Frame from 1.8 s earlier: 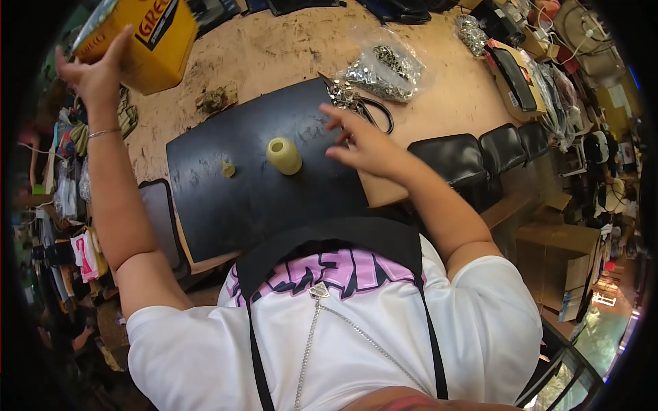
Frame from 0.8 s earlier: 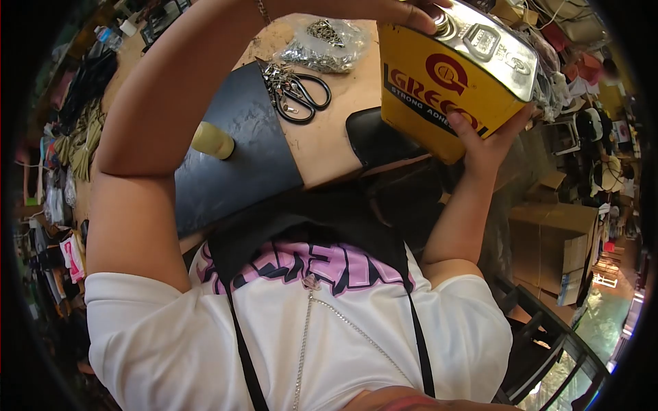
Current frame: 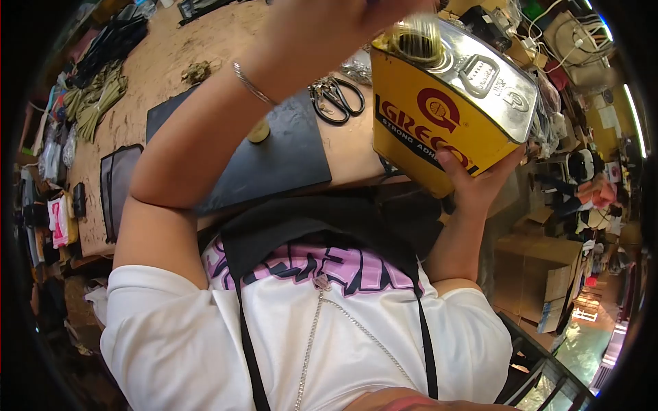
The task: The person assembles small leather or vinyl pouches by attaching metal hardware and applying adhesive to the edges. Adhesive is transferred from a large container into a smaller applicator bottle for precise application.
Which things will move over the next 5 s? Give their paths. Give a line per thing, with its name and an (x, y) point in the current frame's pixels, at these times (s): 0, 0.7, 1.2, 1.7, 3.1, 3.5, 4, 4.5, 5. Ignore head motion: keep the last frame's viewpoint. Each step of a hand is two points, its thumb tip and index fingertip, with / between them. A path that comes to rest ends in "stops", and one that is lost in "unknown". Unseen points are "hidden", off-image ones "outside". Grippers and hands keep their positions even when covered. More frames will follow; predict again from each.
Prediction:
yellow adhesive tin can: (448, 106) (332, 78) (291, 62) (289, 61) (282, 54) (286, 50) (287, 46) (284, 41) (283, 36)
small round metal can cap: (364, 37) (144, 116) (166, 111) (171, 111) (174, 113) stops
left hand: outside (125, 121)/(139, 112) (151, 110)/(159, 102) (156, 108)/(167, 106) (160, 105)/(172, 106) stops
right hand: (435, 153)/(513, 112) (356, 135)/(397, 45) (337, 112)/(315, 24) (340, 109)/(307, 17) (329, 110)/(297, 7) (335, 105)/(298, 4) (344, 98)/outside (343, 91)/outside (343, 89)/outside

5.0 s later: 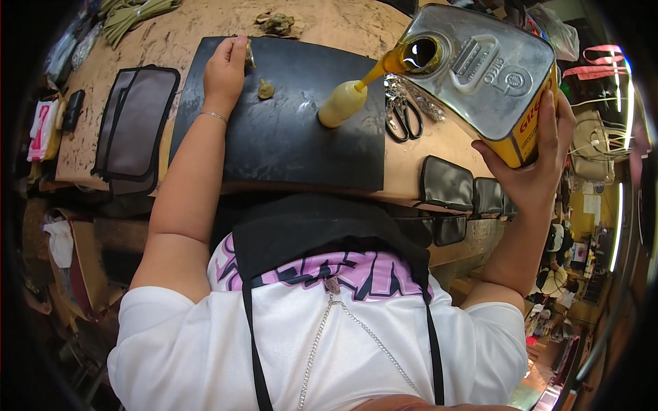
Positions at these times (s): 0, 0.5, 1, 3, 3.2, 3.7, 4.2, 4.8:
yellow adhesive tin can: (479, 81) (485, 78) (493, 76) (499, 76) stops
right hand: (481, 141)/(546, 85) (485, 138)/(552, 84) (491, 138)/(554, 85) (495, 137)/(563, 84) (496, 137)/(565, 86) (498, 135)/(566, 80) (498, 135)/(568, 83) (501, 135)/(572, 86)

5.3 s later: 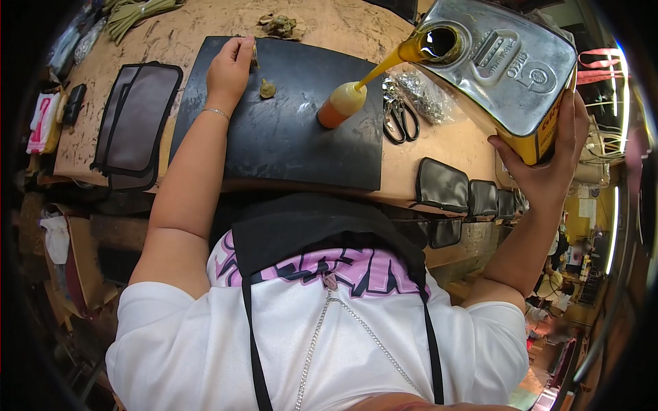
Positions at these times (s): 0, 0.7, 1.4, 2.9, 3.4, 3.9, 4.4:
yellow adhesive tin can: (498, 76) (498, 76) (499, 76) (482, 84) (474, 90) (466, 101) (461, 104)
small round metal can cap: (254, 54) (254, 55) (254, 55) (253, 54) (255, 42) (383, 60) (378, 67)
left hand: (250, 39)/(250, 47) (250, 39)/(250, 46) (251, 38)/(250, 47) (250, 39)/(249, 37) (260, 36)/(251, 25) (371, 79)/(385, 60) (367, 81)/(380, 67)
right hand: (497, 134)/(563, 86) (494, 135)/(563, 86) (494, 136)/(564, 88) (484, 141)/(541, 91) (469, 146)/(534, 101) (455, 154)/(518, 117) (454, 157)/(508, 118)

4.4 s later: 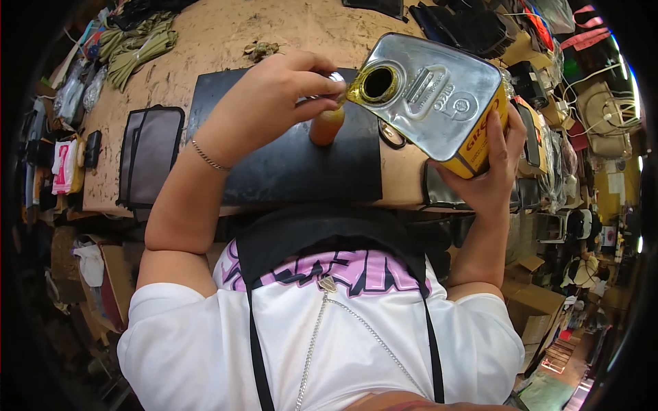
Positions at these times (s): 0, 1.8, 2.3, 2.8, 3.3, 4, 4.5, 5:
yellow adhesive tin can: (432, 103) hidden (514, 121) (511, 121) (552, 125) (84, 69) (91, 95) (86, 86)

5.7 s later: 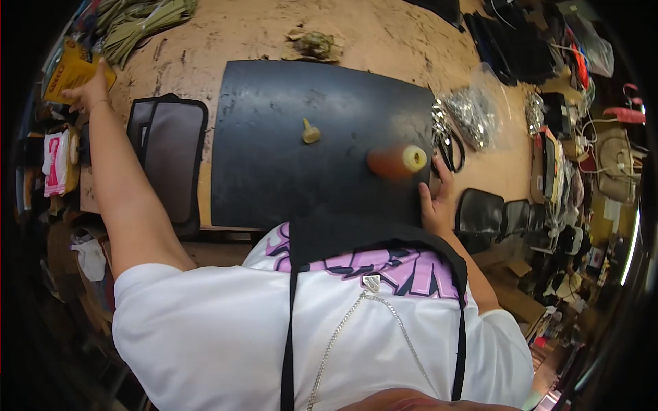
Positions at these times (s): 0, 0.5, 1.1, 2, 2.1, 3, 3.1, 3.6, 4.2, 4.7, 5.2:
translucent plastic applicator bottle: (396, 161) (396, 159) (420, 207) (425, 234) (425, 230) (432, 213) (434, 227) (514, 159) (506, 160) stops
yellowish bottle nozzle cap: (311, 133) (354, 155) (422, 195) (435, 231) (440, 220) (448, 203) (460, 224) (525, 160) stops
left hand: (104, 57)/(67, 88) (335, 135)/(331, 122) (424, 213)/(425, 192) (438, 241)/(449, 211) (436, 234)/(444, 205) (435, 207)/(437, 193) (445, 220)/(449, 205) (409, 186)/(421, 157) (412, 190)/(424, 166) stops
right hand: (422, 184)/(438, 160) (388, 189)/(407, 141) (407, 225)/(430, 190) (437, 252)/(437, 198) (438, 250)/(435, 199) (423, 237)/(433, 204) (435, 257)/(419, 218) (501, 157)/(514, 152) (502, 210)/(508, 202) (602, 108)/(606, 104) (550, 194)/(554, 194)

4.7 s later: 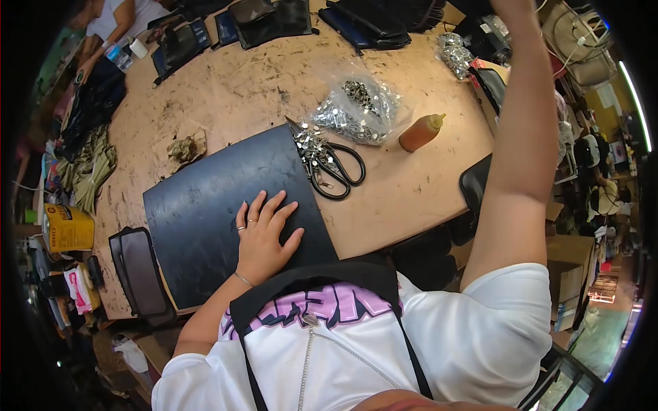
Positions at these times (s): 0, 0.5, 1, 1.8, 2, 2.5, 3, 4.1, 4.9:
black leather pouch: (520, 168) (520, 168) (520, 168) (518, 166) (517, 165) (516, 164) (538, 156) hidden hidden
brown pouch panel with black trim: (490, 88) (490, 88) (490, 88) (490, 88) (490, 88) (490, 88) (490, 88) (501, 85) (227, 157)
left hand: (296, 233)/(292, 205) (296, 232)/(294, 205) (296, 231)/(296, 206) (294, 231)/(292, 207) (293, 231)/(294, 206) (293, 228)/(293, 205) (292, 229)/(293, 206) (294, 232)/(291, 206) (200, 167)/(189, 141)
right hand: outside (512, 131)/(519, 127) (495, 191)/(503, 185) (417, 24)/outside (504, 86)/(515, 76) (522, 180)/(521, 180) (552, 174)/(558, 163) (523, 111)/(525, 98) (309, 205)/(309, 174)

